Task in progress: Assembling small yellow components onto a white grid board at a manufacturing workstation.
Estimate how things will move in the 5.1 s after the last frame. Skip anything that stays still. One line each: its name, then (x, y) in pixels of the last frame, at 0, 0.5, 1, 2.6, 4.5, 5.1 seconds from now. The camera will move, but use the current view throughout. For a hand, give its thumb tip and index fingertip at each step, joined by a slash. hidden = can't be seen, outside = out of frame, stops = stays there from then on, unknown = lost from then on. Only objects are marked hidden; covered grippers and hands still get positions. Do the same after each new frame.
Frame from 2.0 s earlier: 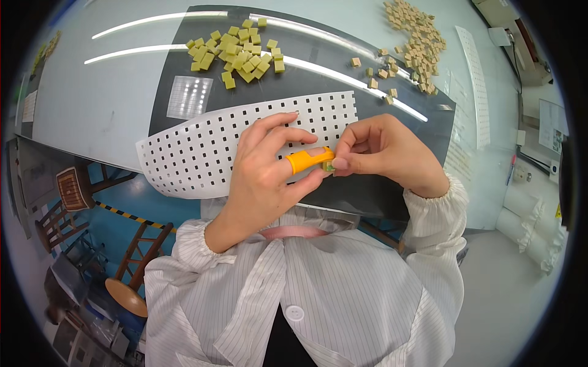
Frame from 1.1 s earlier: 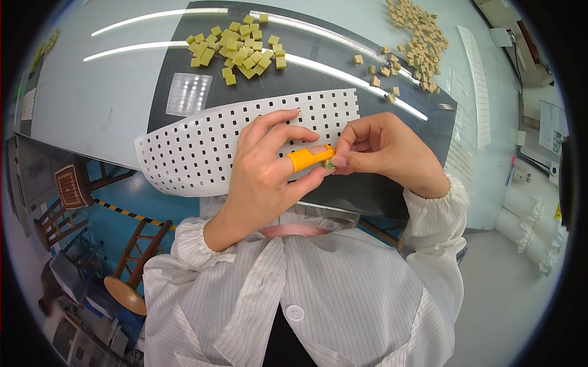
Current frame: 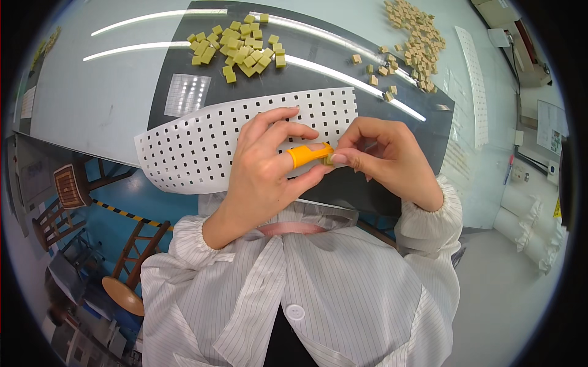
small tan sticker: hidden hidden hidden hidden (356, 144) (335, 161)
right hand: (334, 159)/(346, 158) (342, 145)/(351, 143) (353, 157)/(356, 150) unknown

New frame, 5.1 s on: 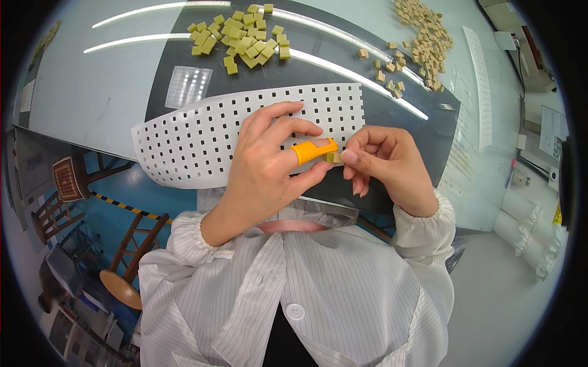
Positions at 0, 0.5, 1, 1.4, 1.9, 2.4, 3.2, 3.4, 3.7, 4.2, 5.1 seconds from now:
small tan sticker: hidden hidden hidden hidden hidden hidden (361, 147) (359, 148) (360, 146) (363, 149) (334, 157)
right hand: (345, 151)/(348, 160) (337, 152)/(340, 160) (337, 152)/(340, 160) (335, 153)/(340, 160) (338, 161)/(344, 147) (333, 158)/(342, 156) (370, 152)/(373, 146) (367, 152)/(371, 146) (367, 152)/(371, 147) (367, 152)/(375, 150) (341, 154)/(342, 156)

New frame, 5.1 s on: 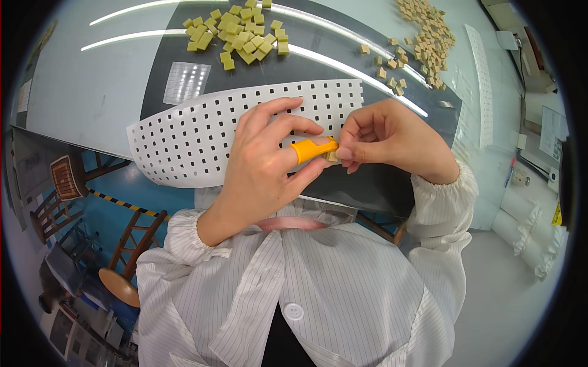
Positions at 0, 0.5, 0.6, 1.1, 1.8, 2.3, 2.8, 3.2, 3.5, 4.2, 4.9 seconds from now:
small yellow block: (332, 156) (331, 157) (331, 157) (330, 157) (329, 155) (323, 155) (323, 146) (316, 152) (296, 134) (291, 102) (288, 107)
white perforated backing sheet: (236, 133) (236, 133) (236, 133) (236, 133) (236, 133) (236, 133) (236, 133) (241, 140) (371, 168) (448, 129) (478, 88)
right hand: (341, 153)/(342, 155) (339, 155)/(342, 155) (339, 155)/(342, 155) (336, 156)/(341, 157) (327, 152)/(339, 164) (383, 93)/(376, 100) (417, 62)/(421, 55) (354, 153)/(339, 125) (417, 202)/(426, 178) (445, 167)/(457, 151) (476, 107)/(483, 103)

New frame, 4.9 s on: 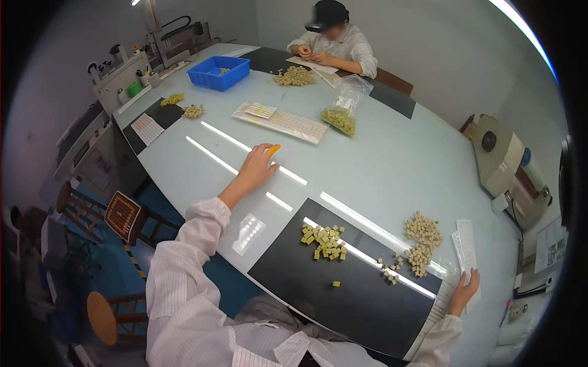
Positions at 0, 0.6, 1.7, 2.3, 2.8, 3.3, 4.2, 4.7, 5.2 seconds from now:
tan sticker sheet with a gap: (283, 123) (314, 95) (295, 141) (293, 133) (316, 113) (407, 108) (407, 304) (383, 318) (378, 316)
tan sticker sheet: hidden hidden hidden hidden hidden (304, 117) (283, 129) stops
long clear plastic bag: (279, 122) (310, 96) (291, 139) (289, 132) (301, 116) (297, 118) (279, 128) stops
left hand: (275, 164)/(277, 149) (282, 104)/(283, 99) (263, 137)/(265, 130) (263, 136)/(266, 131) (260, 135)/(264, 129) (261, 133)/(263, 129) (332, 331)/(349, 331) outside (291, 301)/(298, 291)
right hand: (466, 275)/(472, 270) (473, 270)/(475, 265) (340, 162)/(340, 159) (339, 147)/(340, 152) (366, 106)/(365, 108) (461, 108)/(456, 109) (466, 297)/(464, 293) (427, 324)/(440, 315) (357, 324)/(361, 304)

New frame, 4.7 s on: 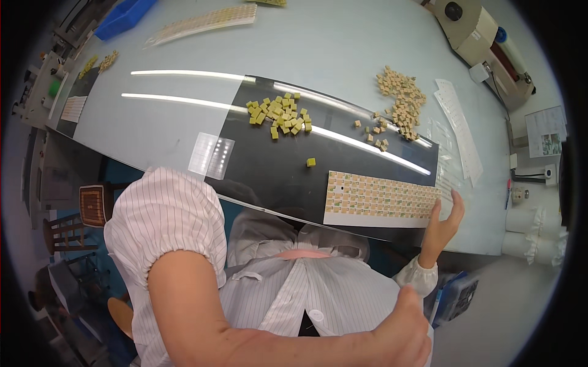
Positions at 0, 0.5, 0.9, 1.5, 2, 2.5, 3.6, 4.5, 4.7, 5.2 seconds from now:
tan sticker sheet with a gap: (383, 200) (376, 199) (378, 199) (374, 196) (373, 196) (365, 194) stops
tan sticker sheet: (204, 24) (204, 24) (204, 24) (204, 24) (204, 24) (204, 24) (204, 24) (202, 23) (203, 21) (242, 8)
left hand: (334, 345)/(374, 320) (262, 202)/(266, 186) (298, 181)/(291, 154) (318, 219)/(324, 208) (308, 214)/(312, 205) (301, 210)/(303, 205) (226, 51)/(211, 36) (222, 45)/(207, 39) (216, 41)/(204, 37) (197, 43)/(174, 44)
right hand: (435, 202)/(448, 190) (356, 212)/(353, 185) (344, 208)/(338, 182) (352, 157)/(349, 147) (505, 166)/(503, 159) (490, 162)/(486, 156) (451, 129)/(446, 126) (262, 16)/(262, 17) (263, 12)/(263, 14) (318, 2)/(316, 4)

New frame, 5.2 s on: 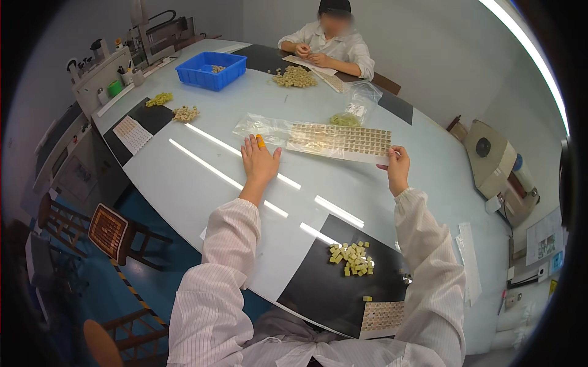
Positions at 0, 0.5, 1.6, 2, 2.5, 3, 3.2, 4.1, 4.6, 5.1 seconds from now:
tan sticker sheet with a gap: (384, 318) (384, 318) (384, 318) (403, 314) (394, 316) (396, 327) (405, 325) (314, 83) (321, 137) (324, 137)
tan sticker sheet: (339, 143) (437, 146) (312, 173) (294, 156) (297, 162) (305, 162) (304, 162) (290, 164) (293, 156) (287, 167)
left hand: (279, 148)/(256, 136) (286, 146)/(264, 130) (269, 146)/(270, 141) (252, 144)/(252, 140) (261, 154)/(258, 150) (271, 154)/(267, 149) (271, 154)/(266, 150) (254, 152)/(257, 156) (252, 147)/(257, 146) (254, 150)/(254, 142)
right hand: (390, 148)/(387, 148) (472, 164)/(469, 162) (371, 296)/(371, 270) (377, 347)/(391, 321) (377, 342)/(392, 314) (402, 332)/(396, 324) (410, 328)/(412, 318) (332, 112)/(331, 93) (333, 136)/(339, 127) (338, 168)/(338, 163)

